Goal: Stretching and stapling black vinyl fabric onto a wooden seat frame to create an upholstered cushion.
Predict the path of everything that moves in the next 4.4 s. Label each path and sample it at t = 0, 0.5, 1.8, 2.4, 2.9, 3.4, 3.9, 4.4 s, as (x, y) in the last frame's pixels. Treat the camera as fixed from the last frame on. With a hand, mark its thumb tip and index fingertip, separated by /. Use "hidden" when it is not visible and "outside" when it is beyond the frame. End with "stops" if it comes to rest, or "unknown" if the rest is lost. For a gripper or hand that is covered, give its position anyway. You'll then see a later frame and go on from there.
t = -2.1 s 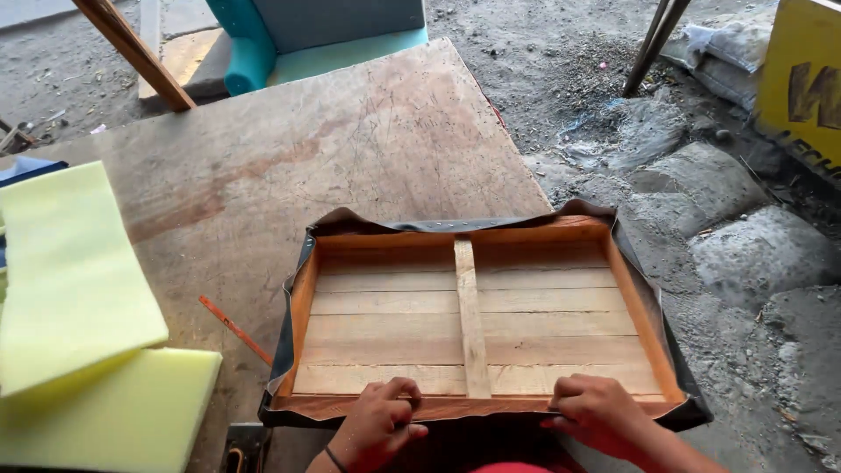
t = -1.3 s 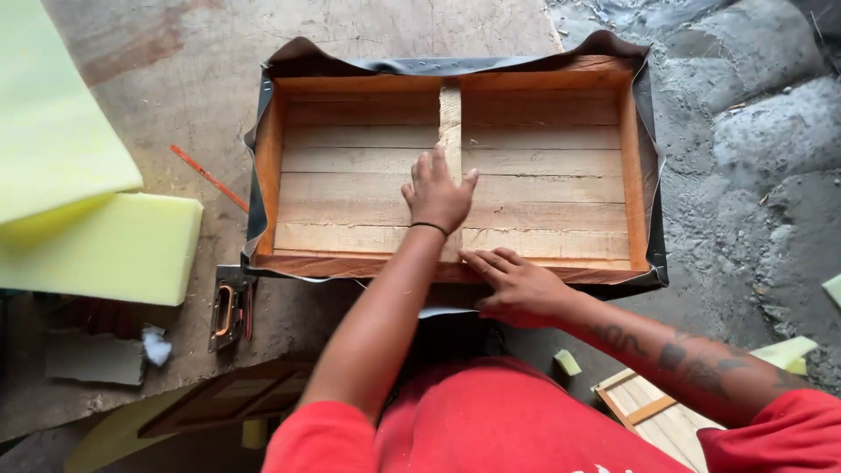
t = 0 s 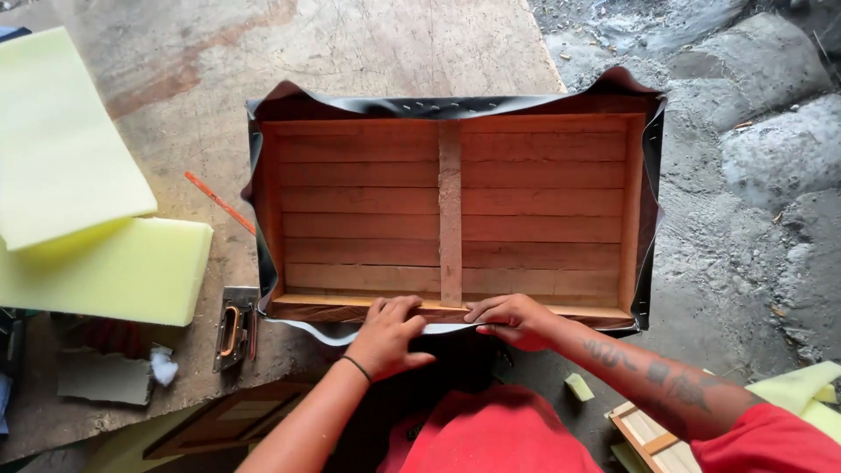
wooden seat frame with black vinyl cover: (452, 210) (454, 225) (451, 114) (459, 1) outside (450, 50) (443, 120) (436, 125)
left hand: (438, 356)/(419, 330) (420, 340)/(414, 335) (396, 63)/(380, 76) outside outside outside/(418, 3) (351, 79)/(330, 46) (310, 61)/(298, 88)
right hand: (477, 330)/(476, 333) (478, 341)/(473, 339) (442, 63)/(477, 87) outside outside outside/(433, 12) (446, 65)/(464, 97) (442, 78)/(458, 106)

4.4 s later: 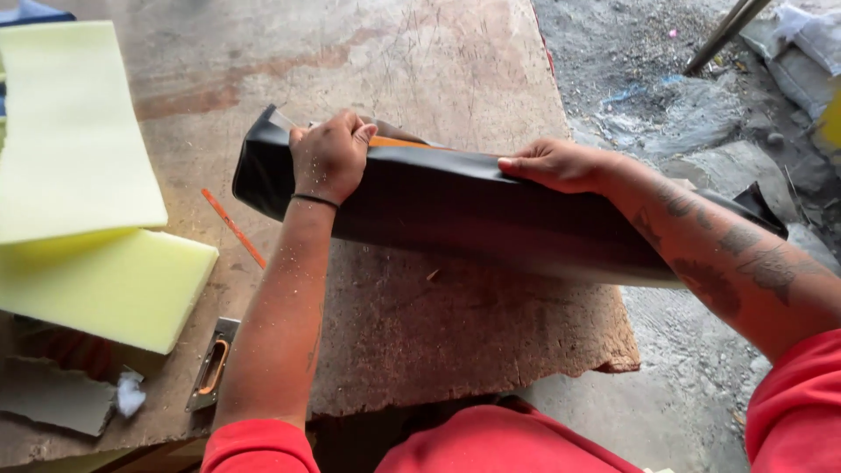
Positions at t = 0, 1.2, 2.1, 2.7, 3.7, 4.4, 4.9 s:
wooden seat frame with black vinyl cover: (486, 208) (468, 285) (479, 284) (480, 287) (486, 286) (472, 279) (470, 273)
metal staple gun: (214, 364) (231, 342) (395, 403) (429, 415) (486, 446) (301, 440) (205, 372)
left hand: (379, 125)/(359, 146) (268, 362)/(238, 357) (405, 437)/(401, 430) (441, 436)/(428, 431) (483, 468)/(473, 458) (316, 456)/(305, 453) (297, 379)/(277, 344)
right hand: (502, 168)/(511, 196) (445, 388)/(463, 388) (456, 380)/(471, 385) (461, 364)/(475, 371) (505, 324)/(495, 348) (502, 315)/(491, 333) (483, 325)/(486, 329)

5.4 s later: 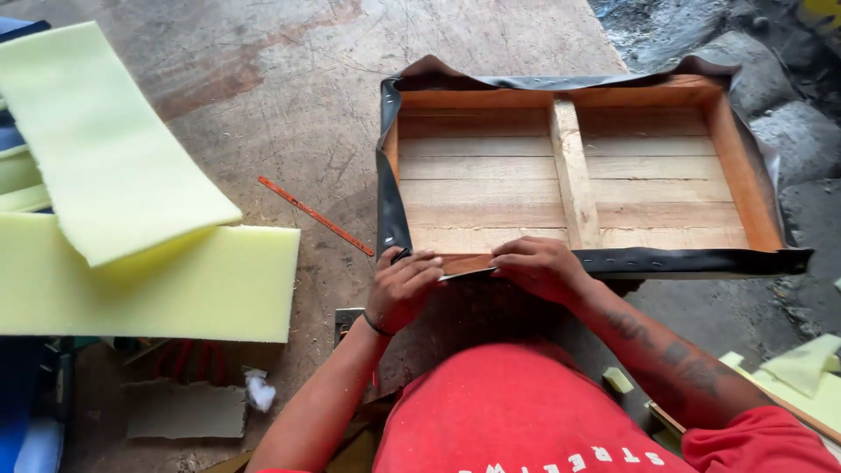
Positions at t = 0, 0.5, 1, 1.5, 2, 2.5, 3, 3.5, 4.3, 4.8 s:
wooden seat frame with black vinyl cover: (573, 177) (578, 115) (566, 98) (587, 129) (563, 196) (558, 197) (561, 188) (561, 192) (566, 180) (561, 176)
metal staple gun: (350, 335) (350, 335) (350, 335) (350, 335) (350, 335) (345, 341) (416, 341) (419, 312) (456, 351) (472, 350)
left hand: (442, 279)/(446, 273) (427, 34)/(421, 50) outside/(428, 14) (430, 104)/(430, 116) (418, 273)/(411, 275) (379, 359)/(339, 344) (429, 365)/(424, 350) (430, 332)/(421, 329) (439, 336)/(450, 344) (443, 330)/(445, 318)
right hand: (496, 269)/(494, 266) (483, 38)/(483, 59) (459, 16)/(495, 27) (463, 117)/(479, 134) (433, 284)/(455, 281) (432, 276)/(456, 279) (439, 277)/(457, 277) (445, 267)/(457, 268) (457, 267)/(453, 261) (507, 377)/(488, 338)

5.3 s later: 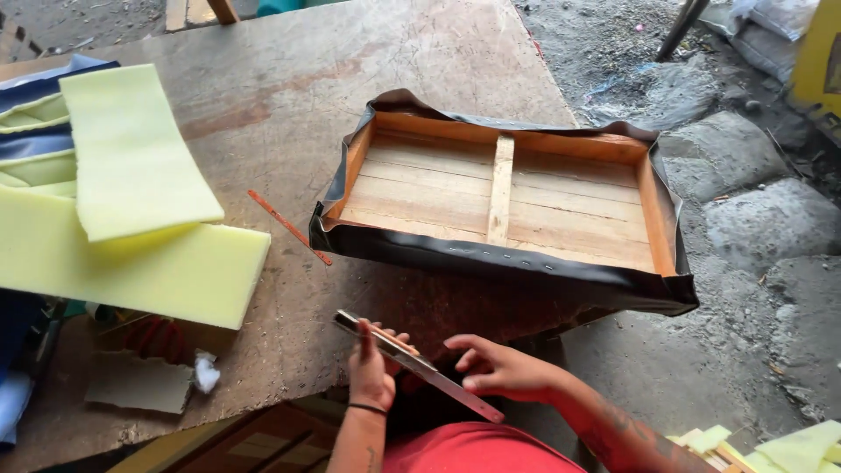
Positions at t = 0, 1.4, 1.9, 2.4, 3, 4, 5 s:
metal staple gun: (394, 351) hidden hidden (535, 423) (452, 313) (342, 336) (248, 324)
left hand: (362, 324)/(377, 326) (214, 375)/(200, 380) (209, 345)/(194, 369) (230, 326)/(232, 323) (428, 305)/(430, 288) (327, 314)/(343, 297) (244, 331)/(246, 296)

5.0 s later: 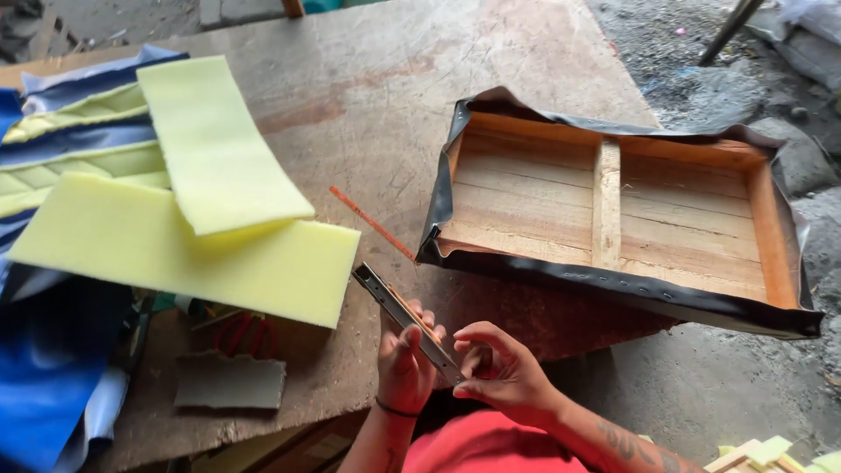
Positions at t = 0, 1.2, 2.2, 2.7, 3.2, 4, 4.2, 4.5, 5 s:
wooden seat frame with black vinyl cover: (608, 213) (606, 214) (636, 168) (651, 113) (658, 115) (638, 164) (609, 194) (604, 221) (605, 215)
metal staple gun: (407, 322) (373, 310) (373, 310) (373, 310) (373, 310) (373, 310) (373, 310) (375, 315) (376, 331)
left hand: (416, 329)/(400, 293) (442, 296)/(422, 242) (478, 134)/(473, 138) (488, 32)/(486, 42) (489, 34)/(488, 45) (474, 117)/(476, 119) (458, 188)/(456, 167) (386, 339)/(355, 319) (374, 340)/(354, 333)
right hand: (456, 395)/(457, 341) (508, 289)/(506, 251) (527, 150)/(530, 146) (542, 30)/(543, 27) (508, 45)/(512, 56) (485, 134)/(497, 148) (471, 214)/(485, 221) (452, 282)/(469, 285) (454, 267)/(471, 272)

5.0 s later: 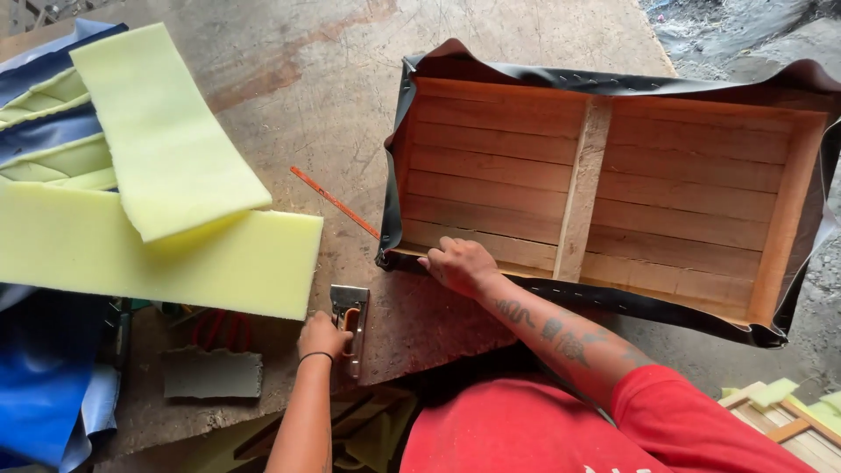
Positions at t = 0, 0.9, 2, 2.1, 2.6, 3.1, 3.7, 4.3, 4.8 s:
wooden seat frame with black vinyl cover: (587, 191) (587, 192) (580, 194) (579, 191) (579, 193) (578, 192) (579, 190) (567, 184) (536, 179)
metal staple gun: (348, 326) (406, 288) (442, 307) (450, 299) (466, 295) (481, 303) (430, 327) (371, 324) (371, 324)
left hand: (351, 332)/(331, 325) (410, 309)/(400, 307) (448, 323)/(440, 315) (456, 318)/(446, 315) (470, 320)/(461, 319) (486, 329)/(478, 323) (434, 347)/(423, 339) (389, 246)/(384, 226) (384, 238)/(388, 223)
right hand: (421, 258)/(442, 261) (430, 250)/(442, 253) (456, 219)/(449, 212) (459, 218)/(452, 213) (463, 224)/(456, 211) (462, 224)/(455, 212) (464, 222)/(457, 209) (438, 224)/(438, 219) (385, 245)/(389, 240)

